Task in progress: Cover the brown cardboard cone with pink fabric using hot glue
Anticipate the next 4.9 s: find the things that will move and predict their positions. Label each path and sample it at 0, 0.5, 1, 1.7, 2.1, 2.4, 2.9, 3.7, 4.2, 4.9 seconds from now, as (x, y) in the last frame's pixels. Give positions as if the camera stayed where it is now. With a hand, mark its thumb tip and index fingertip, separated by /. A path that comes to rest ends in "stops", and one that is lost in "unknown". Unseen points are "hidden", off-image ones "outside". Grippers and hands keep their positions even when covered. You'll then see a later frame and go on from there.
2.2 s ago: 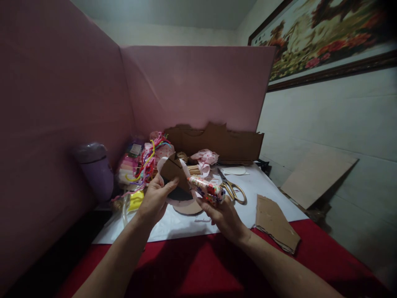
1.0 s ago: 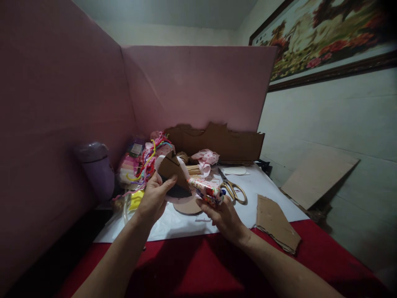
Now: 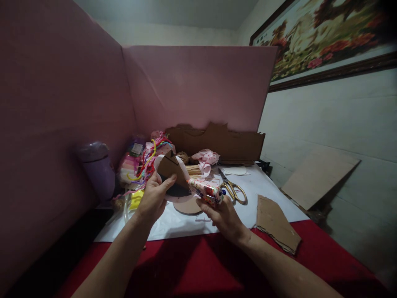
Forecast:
left hand: (178, 174)/(175, 165) (177, 174)/(173, 163) (174, 172)/(171, 161) (174, 172)/(170, 161) (177, 173)/(174, 163) (176, 174)/(173, 165) (175, 172)/(172, 163) (172, 171)/(167, 161) stops
right hand: (199, 201)/(195, 199) (199, 200)/(195, 199) (198, 202)/(194, 200) (198, 200)/(197, 205) (198, 201)/(194, 199) (197, 202)/(195, 203) (197, 203)/(197, 208) (199, 201)/(198, 204) (204, 199)/(201, 200) (199, 203)/(197, 203)

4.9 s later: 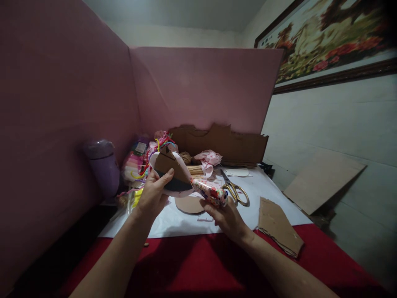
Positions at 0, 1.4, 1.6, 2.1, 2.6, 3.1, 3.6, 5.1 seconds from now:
right hand: (202, 202)/(200, 202) (203, 203)/(203, 207) (203, 203)/(204, 210) (202, 203)/(205, 210) (206, 198)/(202, 204) (204, 200)/(204, 203) (202, 203)/(204, 210) (204, 204)/(203, 208)

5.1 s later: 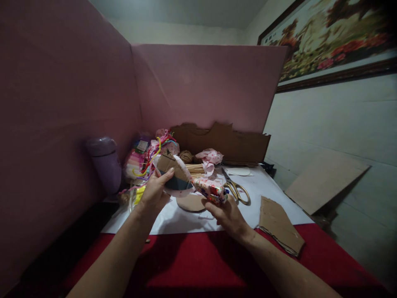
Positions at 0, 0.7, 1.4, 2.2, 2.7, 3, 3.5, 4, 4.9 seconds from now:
brown cardboard piece with pink fabric: (173, 173) (173, 173) (187, 187) (191, 194) stops
floral hot glue gun: (212, 190) (212, 189) (220, 184) (221, 182) (221, 182) (220, 183) stops
left hand: (177, 169)/(175, 162) (176, 169)/(173, 162) (190, 183)/(191, 178) (196, 193)/(197, 188) stops
right hand: (205, 201)/(204, 206) (205, 200)/(205, 206) (208, 191)/(214, 203) (210, 189)/(211, 199) (210, 188)/(209, 196) (209, 191)/(212, 200) (209, 191)/(210, 200) (209, 192)/(211, 202) (209, 192)/(209, 199)

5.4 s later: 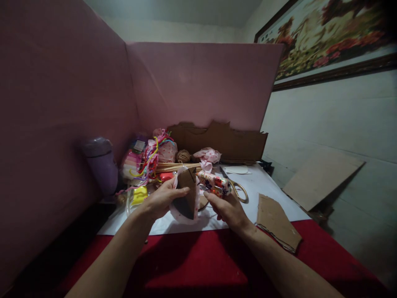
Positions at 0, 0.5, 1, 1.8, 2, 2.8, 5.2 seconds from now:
brown cardboard piece with pink fabric: (185, 193) (185, 193) (185, 193) (184, 193) (184, 193) (184, 193) (178, 184)
floral hot glue gun: (215, 182) (214, 183) (214, 184) (212, 185) (213, 185) (212, 185) (297, 209)
left hand: (192, 191)/(192, 185) (193, 192)/(192, 186) (192, 191)/(192, 185) (192, 190)/(192, 185) (190, 189)/(191, 184) (191, 192)/(191, 185) (183, 180)/(180, 173)
right hand: (206, 191)/(207, 202) (206, 193)/(207, 201) (206, 195)/(212, 206) (205, 197)/(209, 207) (206, 195)/(211, 207) (205, 195)/(210, 207) (282, 210)/(287, 220)

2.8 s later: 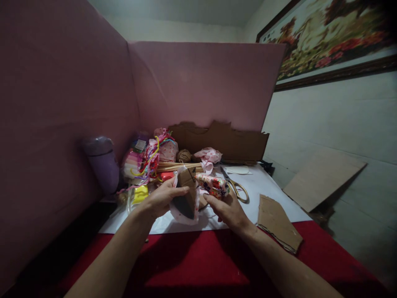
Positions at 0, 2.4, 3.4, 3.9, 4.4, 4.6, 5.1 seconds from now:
brown cardboard piece with pink fabric: (185, 193) (179, 183) (178, 182) (179, 183) (185, 178) (186, 180) (178, 151)
floral hot glue gun: (214, 185) (298, 210) (274, 207) (276, 206) (278, 203) stops
left hand: (192, 191)/(192, 184) (184, 179)/(181, 172) (184, 179)/(180, 173) (186, 179)/(182, 173) (185, 188)/(188, 180) (189, 189)/(193, 178) (181, 158)/(181, 156)
right hand: (206, 195)/(211, 206) (283, 211)/(288, 220) (277, 215)/(273, 205) (279, 211)/(275, 202) (246, 188)/(237, 183) (208, 160)/(199, 165) (218, 161)/(211, 166)

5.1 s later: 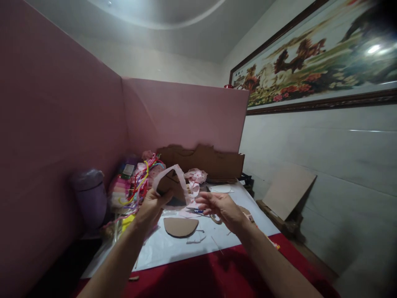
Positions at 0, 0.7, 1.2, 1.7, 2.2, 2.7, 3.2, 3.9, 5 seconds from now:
brown cardboard piece with pink fabric: (172, 185) (181, 214) (182, 214) (184, 216) (188, 218) (189, 222) (183, 214) (180, 212) (187, 225)
left hand: (175, 193)/(174, 188) (183, 222)/(187, 216) (184, 218)/(187, 213) (187, 217)/(190, 210) (191, 218)/(194, 211) (193, 217)/(195, 213) (185, 210)/(187, 206) (183, 207)/(183, 205) (193, 217)/(193, 214)
right hand: (205, 192)/(200, 195) (186, 202)/(181, 209) (191, 201)/(181, 206) (195, 196)/(182, 202) (196, 197)/(192, 211) (199, 195)/(193, 213) (193, 203)/(191, 208) (195, 202)/(190, 208) (189, 204)/(193, 221)

